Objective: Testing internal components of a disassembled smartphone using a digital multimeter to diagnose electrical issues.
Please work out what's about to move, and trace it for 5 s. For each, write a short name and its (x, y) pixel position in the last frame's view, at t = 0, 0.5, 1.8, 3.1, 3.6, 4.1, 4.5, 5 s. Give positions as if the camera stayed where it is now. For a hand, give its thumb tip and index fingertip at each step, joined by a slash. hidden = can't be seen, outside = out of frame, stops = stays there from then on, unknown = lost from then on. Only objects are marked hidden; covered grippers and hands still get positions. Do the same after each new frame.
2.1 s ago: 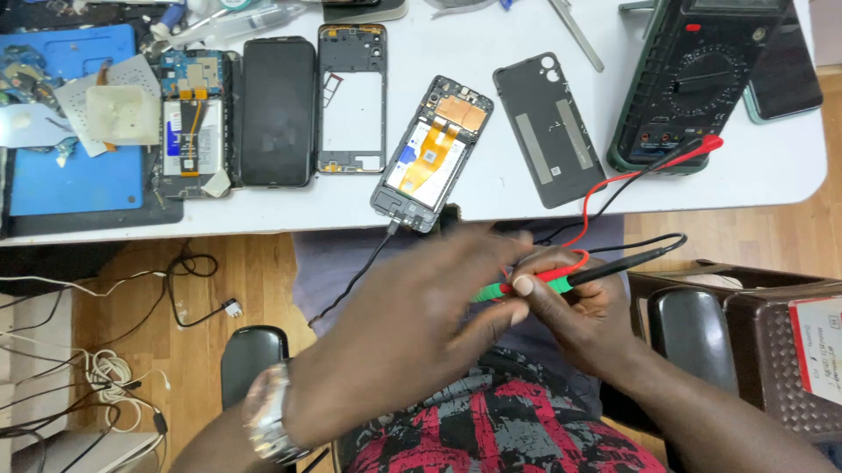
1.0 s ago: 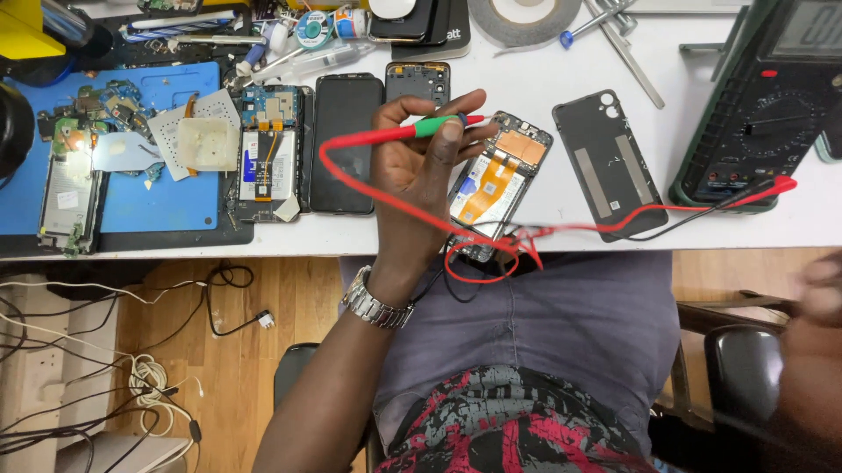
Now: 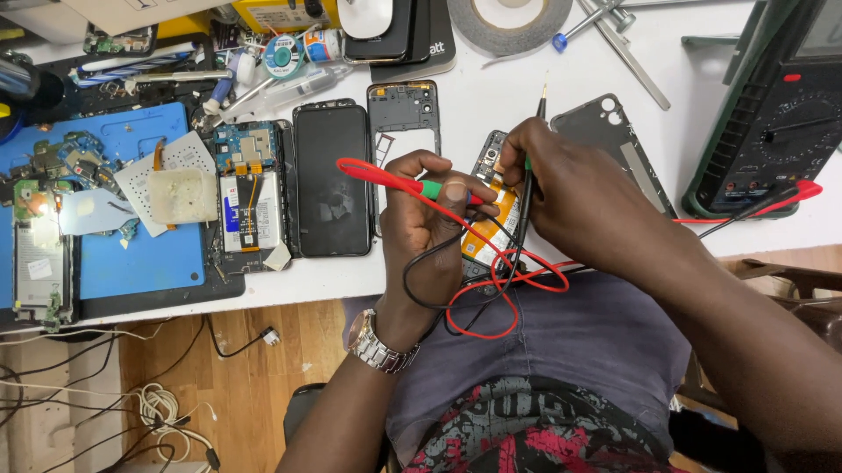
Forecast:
red multimeter probe with green grip: (416, 188) (410, 187) (407, 186) (437, 185) (447, 187) (461, 193) stops
black multimeter probe with green grip: (529, 177) (557, 178) (565, 198) (587, 211) (564, 243) (571, 236) (569, 238) (602, 249)
opened smartphone with orange flex cable: (492, 210) (497, 206) (501, 204) (509, 205) (505, 207) (507, 207) stops
left hand: (455, 183)/(445, 172) (451, 183)/(440, 172) (452, 180)/(440, 163) (482, 180)/(466, 164) (491, 182)/(478, 169) (497, 190)/(485, 177) (499, 191)/(488, 177) (501, 191)/(493, 181)
right hand: (541, 191)/(513, 167) (524, 201)/(534, 165) (535, 207)/(540, 182) (548, 209)/(564, 184) (556, 232)/(526, 214) (554, 217)/(540, 216) (547, 226)/(531, 205) (559, 228)/(553, 216)

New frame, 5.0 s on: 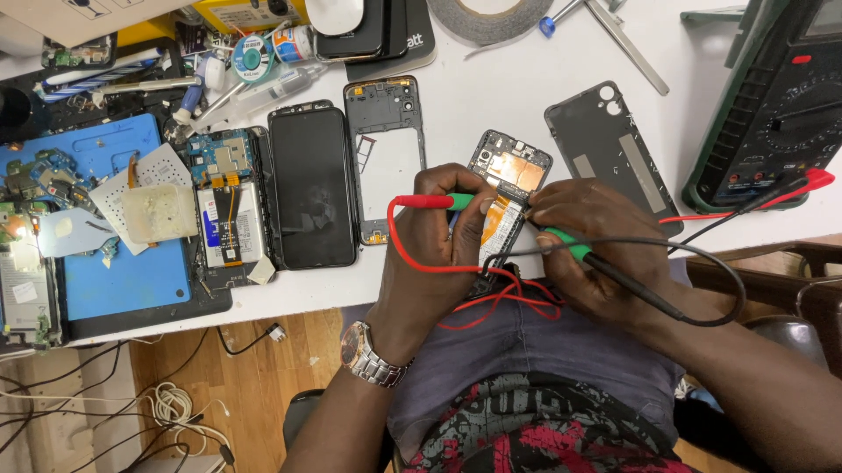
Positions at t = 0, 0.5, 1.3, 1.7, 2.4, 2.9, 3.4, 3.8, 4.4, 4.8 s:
red multimeter probe with green grip: (445, 201) (447, 202) (453, 235) (497, 289) (501, 296) (559, 277) (594, 180) (657, 196) (564, 222) (562, 210)
black multimeter probe with green grip: (592, 259) (581, 260) (562, 249) (574, 255) (537, 262) (452, 243) (538, 346) (442, 260) (421, 207) (430, 208)
opened smartphone with orange flex cable: (496, 210) (497, 210) (499, 218) (499, 218) (499, 218) (499, 218) (499, 218) (499, 218) (495, 228) (493, 228)
left hand: (483, 199)/(476, 187) (483, 198)/(474, 187) (499, 219)/(494, 192) (512, 227)/(561, 203) (507, 226)/(524, 215) (402, 235)/(449, 194) (575, 339)/(555, 303) (495, 248)/(507, 233) (461, 197)/(459, 194) (469, 201)/(472, 201)
right hand: (545, 237)/(540, 223) (539, 240)/(539, 233) (531, 231)/(530, 223) (553, 243)/(563, 232) (509, 311)/(511, 257) (542, 281)/(567, 306) (580, 209)/(583, 199) (636, 204)/(650, 197) (545, 222)/(526, 200) (535, 225)/(525, 193)

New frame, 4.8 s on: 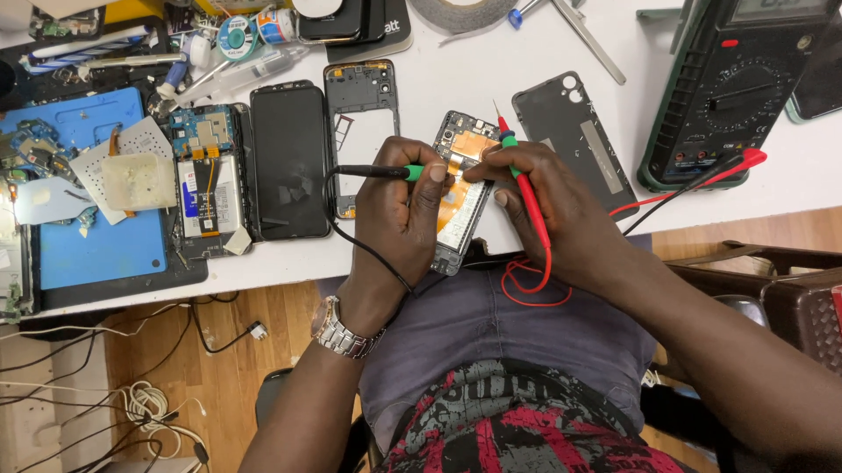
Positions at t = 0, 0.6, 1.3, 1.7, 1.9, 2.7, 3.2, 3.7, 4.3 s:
red multimeter probe with green grip: (520, 177) (524, 186) (558, 189) (567, 208) (571, 217) (563, 220) stops
black multimeter probe with green grip: (397, 172) (405, 173) (406, 170) (408, 168) (414, 169) stops
opened smartphone with orange flex cable: (455, 192) (460, 197) (469, 198) (469, 198) (476, 203) stops
left hand: (432, 163)/(438, 169) (445, 167)/(445, 174) (445, 164)/(445, 173) (445, 162)/(447, 169) (455, 166)/(454, 173) stops
right hand: (496, 192)/(486, 161) (497, 198)/(491, 163) (528, 183)/(522, 161) (528, 188)/(538, 198) (531, 195)/(542, 209) (524, 199)/(533, 213) stops

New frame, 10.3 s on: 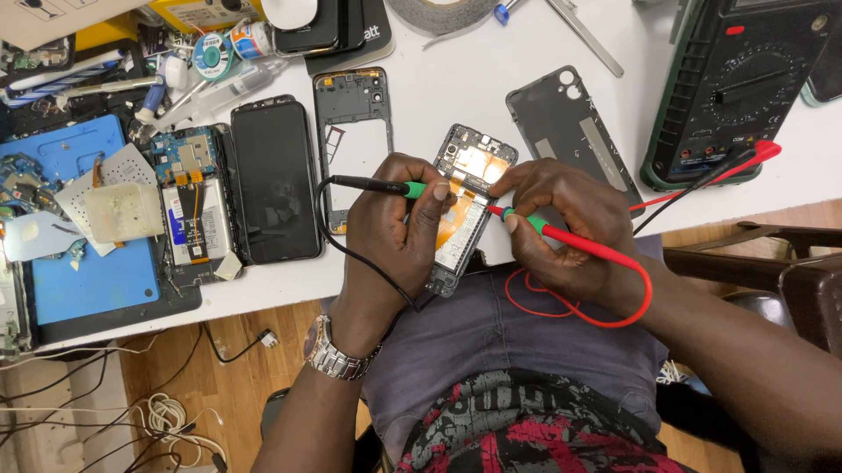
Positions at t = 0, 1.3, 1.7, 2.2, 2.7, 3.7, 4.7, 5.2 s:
red multimeter probe with green grip: (550, 230) (555, 243) (565, 237) outside outside (525, 214) (498, 240) (507, 233)
black multimeter probe with green grip: (397, 188) (394, 196) (388, 206) (382, 221) (314, 259) (375, 184) (383, 186) (388, 185)
black and green digital multimeter: (737, 78) (737, 78) (737, 78) (747, 63) (732, 57) (741, 57) stops
left hand: (439, 184)/(440, 190) (435, 193)/(438, 196) (426, 202)/(430, 201) (426, 221)/(425, 218) (359, 247)/(381, 230) (418, 190)/(428, 185) (426, 179)/(425, 178) (423, 181)/(426, 179)
right hand: (507, 211)/(515, 222) (511, 221)/(520, 232) (527, 223)/(526, 208) outside (837, 28)/outside (503, 225)/(501, 183) (479, 228)/(479, 205) (481, 219)/(483, 197)

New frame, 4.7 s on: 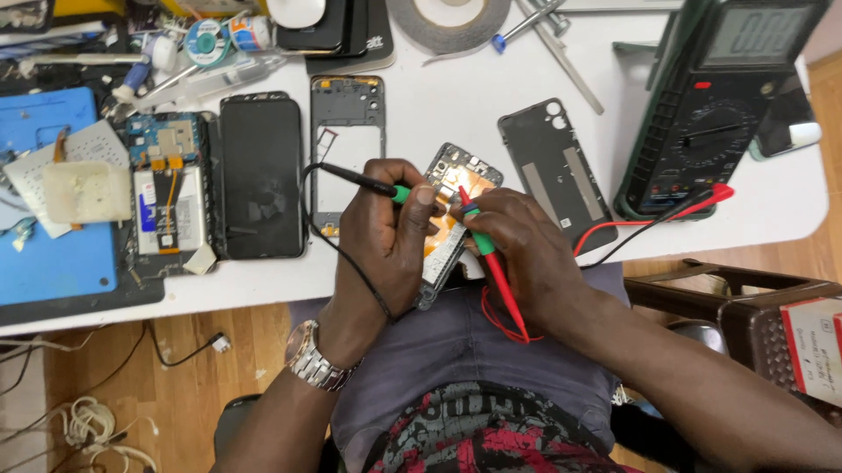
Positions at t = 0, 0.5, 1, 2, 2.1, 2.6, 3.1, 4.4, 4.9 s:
red multimeter probe with green grip: (488, 252) (497, 246) (504, 249) (526, 254) stops
right hand: (470, 239)/(473, 217) (472, 231)/(477, 210) (477, 240)/(486, 217) (493, 243)/(494, 238) (493, 242)/(495, 237) (492, 241)/(494, 239) (492, 245)/(493, 241) (492, 243)/(493, 241) (498, 243)/(499, 236)

